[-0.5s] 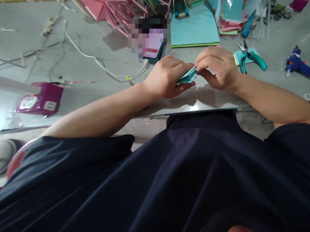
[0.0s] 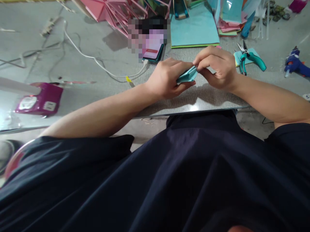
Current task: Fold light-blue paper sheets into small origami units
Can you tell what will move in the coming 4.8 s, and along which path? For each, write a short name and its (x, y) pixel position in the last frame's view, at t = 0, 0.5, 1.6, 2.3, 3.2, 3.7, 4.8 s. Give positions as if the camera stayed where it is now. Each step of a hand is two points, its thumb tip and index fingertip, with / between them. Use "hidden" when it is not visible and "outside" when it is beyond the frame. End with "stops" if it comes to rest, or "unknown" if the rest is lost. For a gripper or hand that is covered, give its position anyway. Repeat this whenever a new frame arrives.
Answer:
light-blue origami unit: (188, 75) (189, 77) (187, 76) (188, 75) (189, 74) (190, 67) (197, 76)
left hand: (193, 86)/(194, 71) (188, 80)/(195, 72) (187, 77)/(193, 71) (190, 90)/(192, 68) (190, 85)/(189, 71) (185, 78)/(184, 68) (192, 84)/(192, 73)
right hand: (196, 72)/(192, 72) (195, 72)/(194, 73) (194, 74)/(188, 76) (197, 67)/(190, 72) (191, 72)/(189, 72) (193, 70)/(195, 68) (183, 72)/(187, 54)

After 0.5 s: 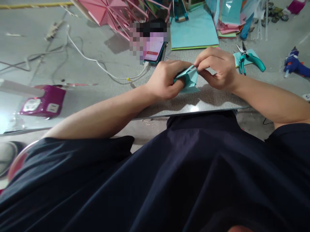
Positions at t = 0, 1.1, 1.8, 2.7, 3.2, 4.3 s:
light-blue origami unit: (189, 79) (187, 77) (188, 76) (188, 75) (190, 69) (197, 77)
left hand: (188, 81)/(195, 73) (187, 78)/(192, 72) (190, 92)/(192, 69) (190, 86)/(189, 72) (185, 79)/(184, 70) (192, 86)/(191, 75)
right hand: (195, 73)/(194, 74) (193, 76)/(187, 77) (196, 69)/(190, 73) (191, 73)/(189, 74) (192, 72)/(195, 69) (183, 73)/(187, 56)

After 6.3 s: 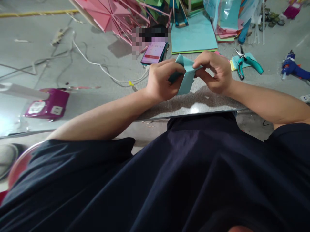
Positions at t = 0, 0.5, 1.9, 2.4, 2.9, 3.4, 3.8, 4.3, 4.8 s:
light-blue origami unit: (187, 72) (187, 79) (187, 73) (192, 76) (194, 79) (193, 75) (192, 73) (190, 69) (195, 70)
small stack of folded paper units: (242, 62) (242, 62) (242, 62) (242, 62) (242, 62) (242, 62) (241, 63) (243, 58) (213, 41)
left hand: (189, 82)/(183, 76) (182, 72)/(181, 72) (187, 77)/(185, 63) (190, 77)/(185, 73) (193, 83)/(190, 78) (189, 81)/(185, 77) (188, 73)/(181, 74) (187, 68)/(179, 72) (187, 70)/(182, 69)
right hand: (196, 74)/(190, 71) (185, 66)/(194, 70) (184, 66)/(192, 67) (194, 58)/(195, 67) (183, 61)/(197, 68) (247, 52)/(248, 48) (242, 64)/(242, 58) (248, 60)/(247, 56) (213, 52)/(225, 36)

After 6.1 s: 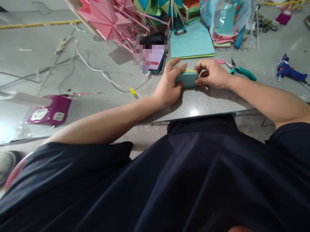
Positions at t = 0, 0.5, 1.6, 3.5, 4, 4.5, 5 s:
light-blue origami unit: (187, 81) (186, 79) (190, 76) (187, 77) (226, 71) (230, 71) (232, 69)
small stack of folded paper units: (188, 75) (187, 75) (191, 73) (193, 76) (231, 70) stops
teal-handled pliers: (238, 70) (238, 70) (238, 70) (238, 70) (247, 70) (243, 74) (245, 70)
left hand: (182, 87)/(185, 66) (181, 87)/(183, 65) (186, 82)/(181, 64) (186, 76)/(183, 76) (218, 65)/(221, 66) (225, 64)/(226, 69) (231, 63)/(234, 55)
right hand: (189, 86)/(197, 74) (190, 85)/(195, 76) (194, 77)/(190, 69) (216, 61)/(221, 48) (237, 63)/(238, 45) (233, 71)/(234, 65) (244, 58)/(241, 48)

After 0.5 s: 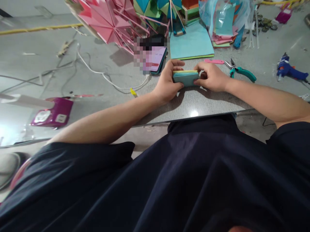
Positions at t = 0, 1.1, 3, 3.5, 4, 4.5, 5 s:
light-blue origami unit: (186, 79) (190, 76) (187, 78) (226, 71) (230, 70) (232, 69) (233, 68)
small stack of folded paper units: (186, 75) (190, 73) (192, 77) (229, 71) stops
teal-handled pliers: (237, 70) (237, 70) (237, 70) (252, 68) (248, 71) (255, 64) (251, 61)
stack of large light-blue and green paper sheets: (191, 43) (191, 43) (191, 43) (191, 43) (191, 43) (191, 43) (199, 46)
left hand: (181, 87)/(183, 66) (186, 83)/(181, 65) (186, 77)/(183, 77) (218, 65)/(221, 66) (225, 64)/(226, 69) (231, 63)/(234, 55) (203, 54)/(209, 43)
right hand: (190, 85)/(195, 76) (194, 78)/(190, 70) (216, 62)/(221, 48) (237, 63)/(237, 45) (233, 71)/(234, 65) (244, 58)/(240, 47) (238, 50)/(239, 47)

